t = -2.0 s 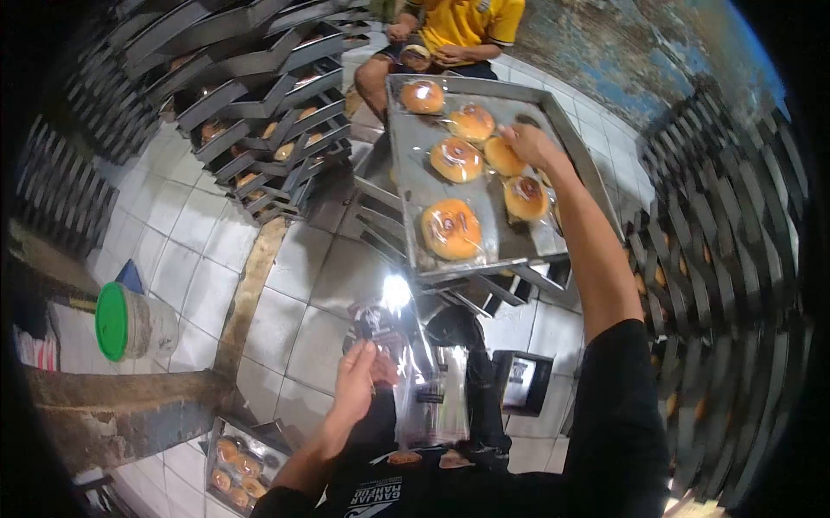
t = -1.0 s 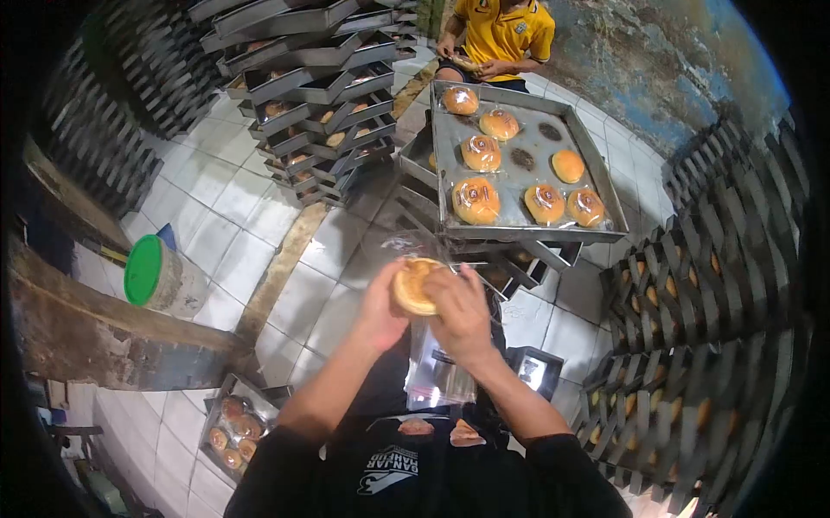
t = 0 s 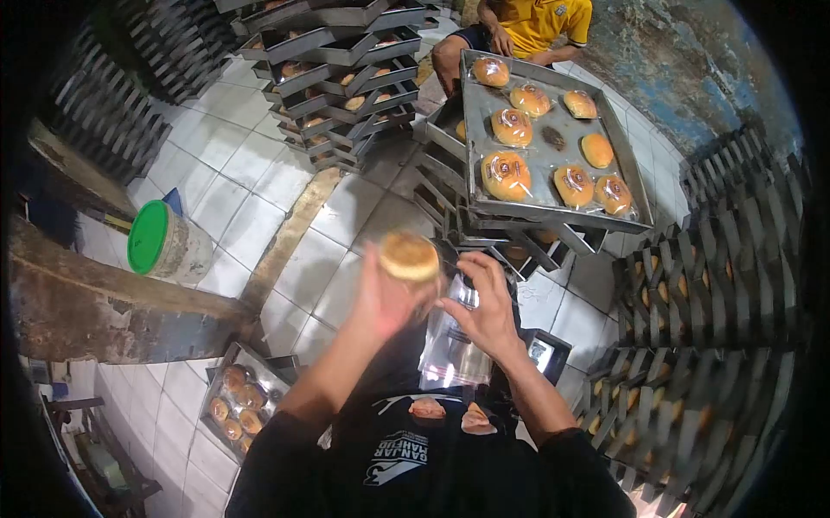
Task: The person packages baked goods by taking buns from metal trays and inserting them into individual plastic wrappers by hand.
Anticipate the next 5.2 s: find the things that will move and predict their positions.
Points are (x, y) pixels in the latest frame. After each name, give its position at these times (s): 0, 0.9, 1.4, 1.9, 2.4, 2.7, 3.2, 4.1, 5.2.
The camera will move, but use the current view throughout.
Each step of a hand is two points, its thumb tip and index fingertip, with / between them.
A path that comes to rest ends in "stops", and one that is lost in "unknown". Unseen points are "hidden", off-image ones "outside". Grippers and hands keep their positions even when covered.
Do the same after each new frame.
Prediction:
round golden bun: (409, 256) (432, 285) (536, 99) stops
round golden bun: hidden hidden hidden hidden hidden hidden (552, 205) (410, 262) (424, 285)
clear printed plastic wrapper: (409, 259) (432, 284) (536, 99) stops
clear printed plastic wrapper: hidden hidden hidden (438, 337) (442, 291) (426, 247) (425, 244) (409, 230) (424, 284)
metal baking tray: (547, 140) (547, 140) (547, 140) (547, 140) (547, 140) (548, 136) (533, 105) stops
left hand: (371, 238)/(413, 237) (398, 279)/(405, 283) (459, 329)/(448, 306) (419, 346)/(433, 324) (439, 308)/(444, 314) (421, 274)/(429, 272) (417, 269)/(423, 271) (399, 234)/(426, 236) (397, 252)/(420, 249)
right hand: (451, 289)/(463, 275) (460, 296)/(457, 312) (522, 285)/(542, 257) (467, 346)/(493, 312) (544, 299)/(554, 291) (623, 196)/(615, 194) (558, 192)/(574, 190) (425, 309)/(419, 275) (447, 293)/(448, 276)

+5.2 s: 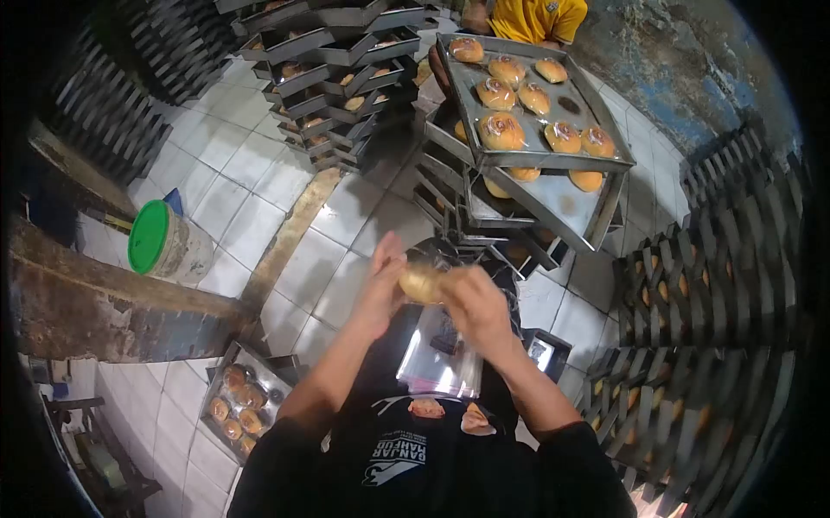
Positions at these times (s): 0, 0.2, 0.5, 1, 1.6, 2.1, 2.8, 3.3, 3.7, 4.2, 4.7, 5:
round golden bun: (423, 284) (430, 266) (427, 274) (433, 279) (565, 197) stops
round golden bun: (586, 179) (586, 179) (586, 179) (586, 179) (586, 179) (586, 179) (585, 170) (585, 153) (495, 245) (426, 234) (415, 222) (425, 237)
clear printed plastic wrapper: (423, 282) (431, 259) (428, 266) (433, 278) (565, 197) stops
clear printed plastic wrapper: hidden hidden hidden hidden (452, 335) (414, 229) (422, 228) (426, 201) (454, 191) (425, 227) (415, 226) (422, 241)
left hand: (396, 250)/(418, 247) (414, 236)/(424, 233) (412, 230)/(417, 238) (402, 274)/(405, 280) (432, 348)/(452, 337) (414, 249)/(423, 261) (413, 251)/(425, 258) (413, 216)/(426, 218) (452, 206)/(461, 211) (401, 234)/(424, 222) (376, 203)/(417, 196) (378, 221)/(417, 215)
right hand: (445, 291)/(447, 273) (460, 244)/(456, 237) (452, 243)/(454, 254) (463, 295)/(460, 304) (504, 337)/(512, 313) (535, 299)/(538, 296) (599, 169)/(601, 185) (583, 163)/(592, 153) (494, 272)/(500, 252) (441, 279)/(430, 240) (420, 357)/(426, 355) (419, 315)/(434, 313)

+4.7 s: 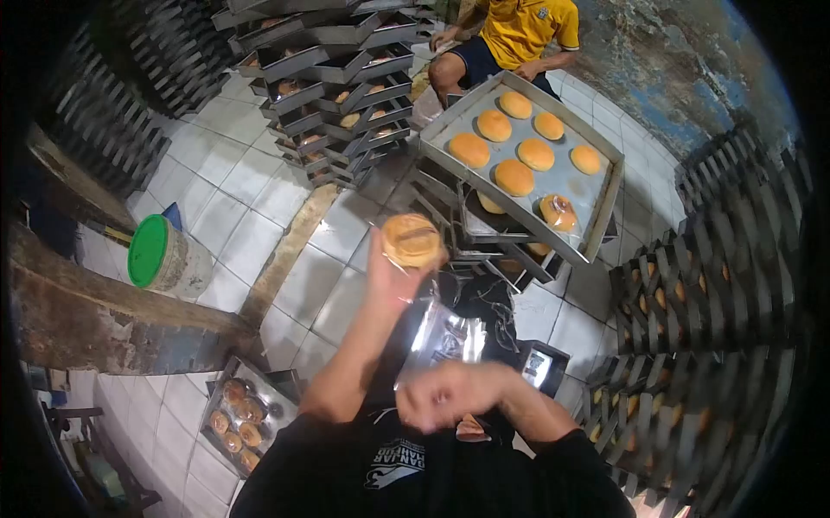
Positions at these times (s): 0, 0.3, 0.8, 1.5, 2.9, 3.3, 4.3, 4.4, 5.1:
round golden bun: (410, 240) (419, 254) (428, 290) (427, 298) (591, 191) stops
round golden bun: (514, 177) (514, 177) (514, 177) (514, 177) (522, 180) (470, 272) (428, 249) (404, 244) (434, 306)
clear printed plastic wrapper: (410, 243) (417, 258) (429, 284) (428, 299) (591, 191) stops
clear printed plastic wrapper: hidden hidden hidden hidden (396, 239) (435, 213) (427, 254) (405, 249) (434, 296)
left hand: (371, 222)/(412, 215) (373, 240)/(411, 233) (395, 260)/(414, 257) (394, 293)/(400, 304) (387, 247)/(396, 250) (440, 222)/(447, 228) (383, 233)/(426, 229) (365, 234)/(401, 226) (400, 248)/(410, 261)
right hand: (415, 372)/(421, 370) (413, 331)/(429, 330) (459, 277)/(459, 270) (455, 312)/(449, 324) (513, 182)/(531, 169) (474, 293)/(479, 274) (420, 340)/(426, 337) (427, 384)/(432, 378) (454, 256)/(456, 262)

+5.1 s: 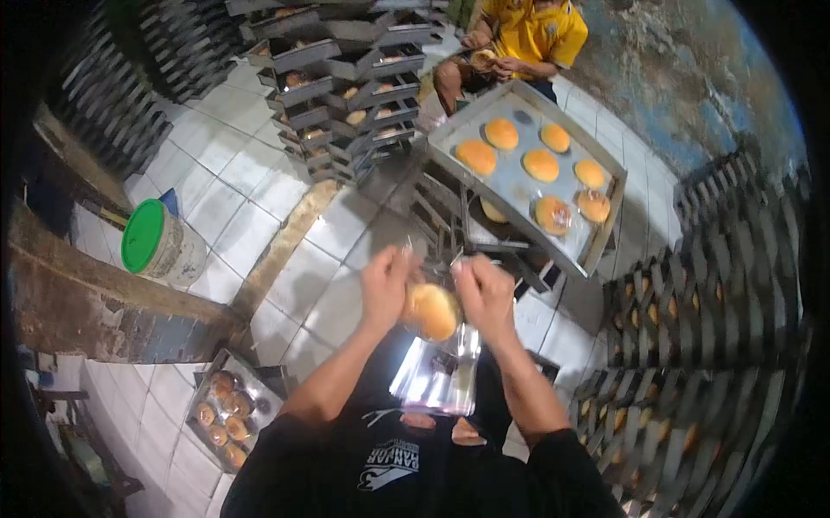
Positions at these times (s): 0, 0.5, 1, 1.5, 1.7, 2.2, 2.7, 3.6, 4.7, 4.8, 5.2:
round golden bun: (432, 311) (441, 284) (514, 186) stops
round golden bun: (476, 155) (476, 155) (476, 155) (474, 154) (471, 154) (430, 277) (414, 269) (420, 291) (477, 191) (479, 156) (476, 147)
clear printed plastic wrapper: (432, 300) (441, 284) (514, 186) stops
clear printed plastic wrapper: hidden hidden (440, 352) (397, 274) (374, 278) (412, 220) (401, 252) (420, 292) (477, 191) (478, 156) (476, 147)
left hand: (404, 250)/(413, 265) (405, 278)/(410, 274) (428, 362)/(443, 347) (389, 285)/(394, 287) (359, 279)/(369, 279) (405, 218)/(409, 222) (404, 258)/(423, 254) (380, 258)/(420, 263) (436, 266)/(432, 244) (449, 315)/(446, 280) (443, 364)/(455, 350)
right hand: (459, 263)/(459, 269) (474, 301)/(465, 309) (480, 347)/(485, 323) (478, 142)/(491, 148) (458, 148)/(479, 144) (447, 280)/(447, 255) (418, 305)/(418, 274) (433, 316)/(436, 298) (495, 232)/(500, 227) (500, 228)/(512, 207) (481, 352)/(483, 339)

